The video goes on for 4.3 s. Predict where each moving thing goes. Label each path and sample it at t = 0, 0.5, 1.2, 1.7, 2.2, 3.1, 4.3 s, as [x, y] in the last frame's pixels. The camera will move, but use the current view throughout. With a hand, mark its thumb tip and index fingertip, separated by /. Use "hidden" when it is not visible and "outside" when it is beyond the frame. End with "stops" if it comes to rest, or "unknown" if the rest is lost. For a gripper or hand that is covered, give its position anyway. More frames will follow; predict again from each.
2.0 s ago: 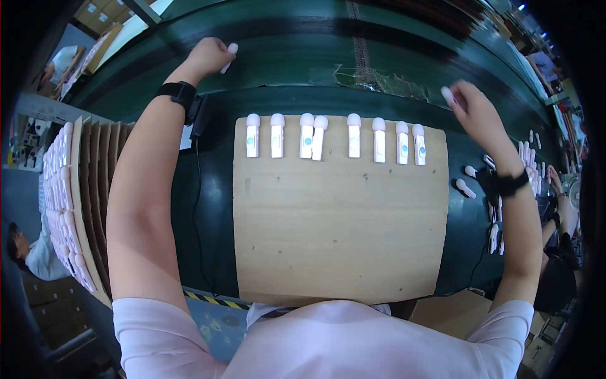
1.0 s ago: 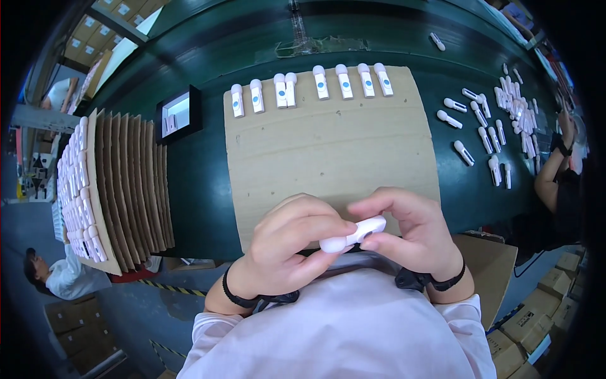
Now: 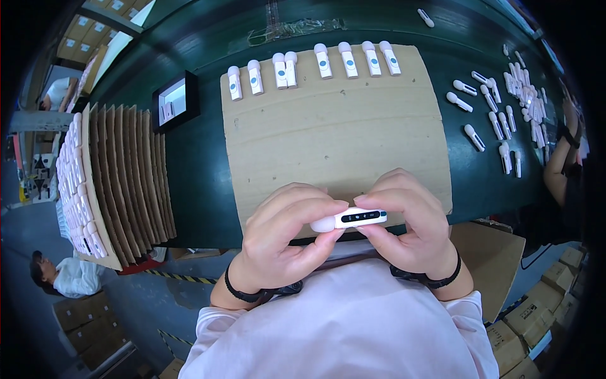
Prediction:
white mini wand massager: [348, 220] [345, 218] [377, 199] [420, 66] [410, 66] hidden [388, 44]
left hand: [336, 226]/[341, 202] [338, 226]/[339, 199] [340, 220]/[344, 197] [284, 190]/[285, 165] [260, 154]/[257, 134] [275, 76]/[279, 68] [273, 84]/[278, 78]
right hand: [362, 223]/[360, 201] [360, 220]/[357, 201] [377, 211]/[372, 192] [430, 84]/[430, 73] [421, 87]/[419, 78] [323, 69]/[303, 55] [319, 75]/[302, 75]

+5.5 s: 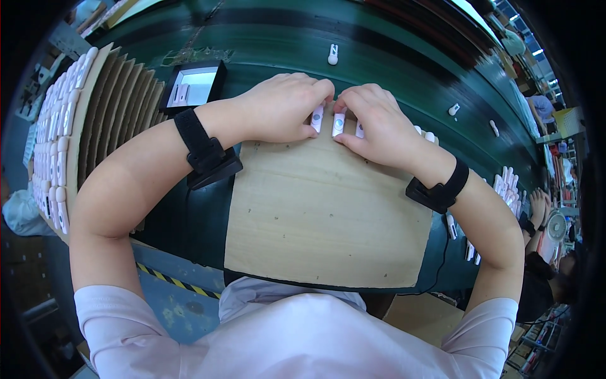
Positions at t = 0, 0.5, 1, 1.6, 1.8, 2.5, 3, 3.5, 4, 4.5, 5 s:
white mini wand massager: [333, 54] [333, 54] [333, 54] [333, 54] [318, 38] [188, 51] [240, 250] [283, 263] [289, 270] [294, 270] [305, 269]
white mini wand massager: [454, 110] [454, 110] [454, 110] [429, 94] [428, 96] [468, 185] [382, 266] [361, 273] [358, 283] [361, 279] [370, 271]
left hand: [313, 125]/[324, 103] [311, 130]/[329, 95] [309, 109]/[322, 70] [276, 39]/[281, 32] [283, 47]/[287, 40] [237, 41]/[243, 36] [260, 239]/[260, 212] [283, 276]/[289, 255] [288, 278]/[292, 261] [295, 278]/[299, 259] [295, 268]/[305, 255]
right hand: [344, 136]/[342, 112] [344, 136]/[336, 103] [374, 131]/[368, 95] [438, 97]/[430, 83] [436, 100]/[430, 88] [476, 198]/[469, 177] [389, 260]/[395, 244] [354, 271]/[365, 256] [340, 276]/[350, 261] [340, 276]/[350, 263] [364, 271]/[375, 251]

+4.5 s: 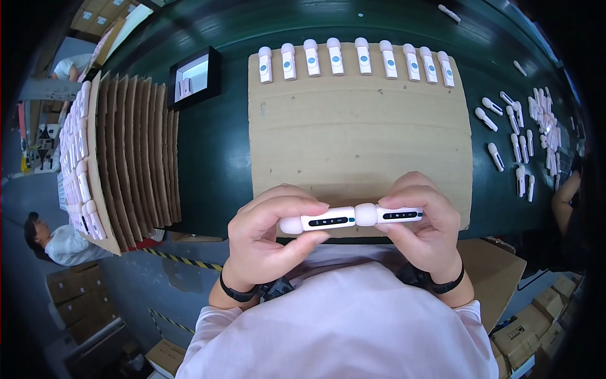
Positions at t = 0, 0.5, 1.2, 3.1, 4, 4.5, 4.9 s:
white mini wand massager: [318, 221] [328, 216] [339, 216] [261, 97] [264, 103] stops
white mini wand massager: [389, 215] [397, 203] [357, 218] [290, 98] stops
white mini wand massager: [450, 13] [450, 13] [450, 13] [450, 13] outside outside [332, 206]
left hand: [324, 231]/[322, 207] [324, 220]/[328, 203] [336, 222]/[334, 191] [274, 129]/[269, 118] [244, 127]/[241, 120] [226, 128]/[225, 122] [317, 227]/[311, 191]
right hand: [376, 223]/[381, 204] [401, 212]/[406, 183] [355, 225]/[356, 200] [313, 124]/[303, 110] [366, 1]/outside [381, 20]/[376, 7] [356, 219]/[349, 197]

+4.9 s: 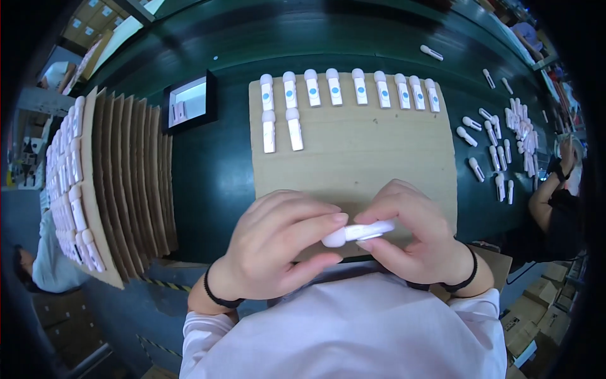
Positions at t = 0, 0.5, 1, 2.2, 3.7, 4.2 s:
white mini wand massager: [358, 233] [360, 253] [367, 250] [322, 135] [320, 128] [320, 128]
white mini wand massager: [432, 52] [432, 52] [432, 52] [432, 52] [341, 31] [375, 195]
left hand: [334, 250]/[330, 219] [340, 254]/[340, 232] [341, 252]/[348, 235] [252, 155]/[243, 136] [235, 160]/[232, 146] [278, 205]/[273, 179]
right hand: [366, 240]/[363, 222] [361, 249]/[365, 232] [366, 247]/[370, 232] [336, 155]/[329, 147] [355, 36]/[352, 29] [380, 212]/[371, 184]

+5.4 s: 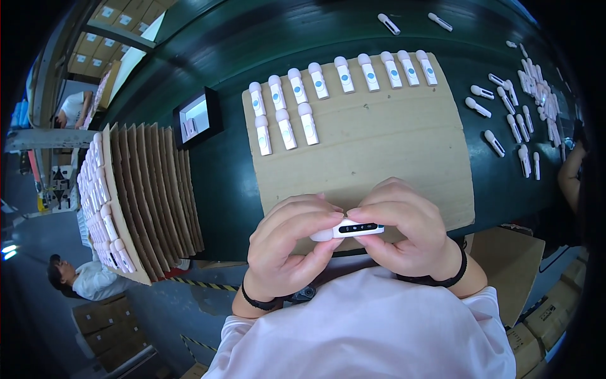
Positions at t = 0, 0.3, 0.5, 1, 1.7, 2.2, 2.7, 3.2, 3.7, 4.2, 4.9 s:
white mini wand massager: [347, 229] [345, 226] [351, 229] [335, 163] [329, 117] stops
white mini wand massager: [389, 24] [389, 24] [389, 24] [389, 24] [389, 24] [389, 24] [389, 24] outside outside [314, 220] [305, 214]
white mini wand massager: [440, 22] [440, 22] [440, 22] [440, 22] [440, 22] [440, 22] [371, 10] outside [517, 70] [427, 240] [353, 210]
left hand: [341, 236]/[336, 215] [340, 234]/[334, 210] [345, 230]/[342, 208] [292, 212]/[284, 194] [243, 178]/[238, 170] [229, 108]/[225, 94] [288, 43]/[293, 30] [278, 36]/[279, 34] [251, 2]/[273, 7] [324, 207]/[323, 182] [318, 223]/[313, 202]
right hand: [360, 233]/[353, 216] [362, 232]/[354, 216] [358, 234]/[352, 218] [348, 173]/[339, 159] [348, 145]/[342, 134] [406, 55]/[400, 44] [381, 28]/[383, 19] [382, 18]/[383, 14] [453, 87]/[443, 71] [413, 217]/[409, 195] [379, 215]/[377, 193]

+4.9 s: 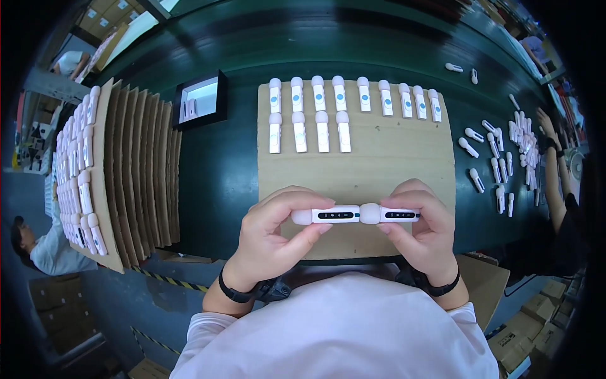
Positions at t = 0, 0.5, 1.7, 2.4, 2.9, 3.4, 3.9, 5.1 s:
white mini wand massager: [326, 215] [342, 210] [388, 212] [393, 148] [373, 130] [370, 124] [379, 124] [379, 124]
white mini wand massager: [390, 214] [411, 202] [424, 210] [431, 147] [434, 144] [433, 146] [446, 154] [449, 170]
left hand: [324, 227]/[325, 206] [329, 225]/[330, 204] [366, 221]/[381, 203] [379, 161]/[386, 145] [363, 161]/[370, 153] [360, 154]/[364, 147] [389, 175]/[393, 163] [380, 156]/[378, 155]
right hand: [380, 227]/[385, 206] [384, 223]/[389, 204] [388, 223]/[396, 199] [414, 170]/[412, 153] [418, 167]/[418, 152] [417, 171]/[419, 157] [415, 182]/[420, 162] [410, 190]/[421, 164]

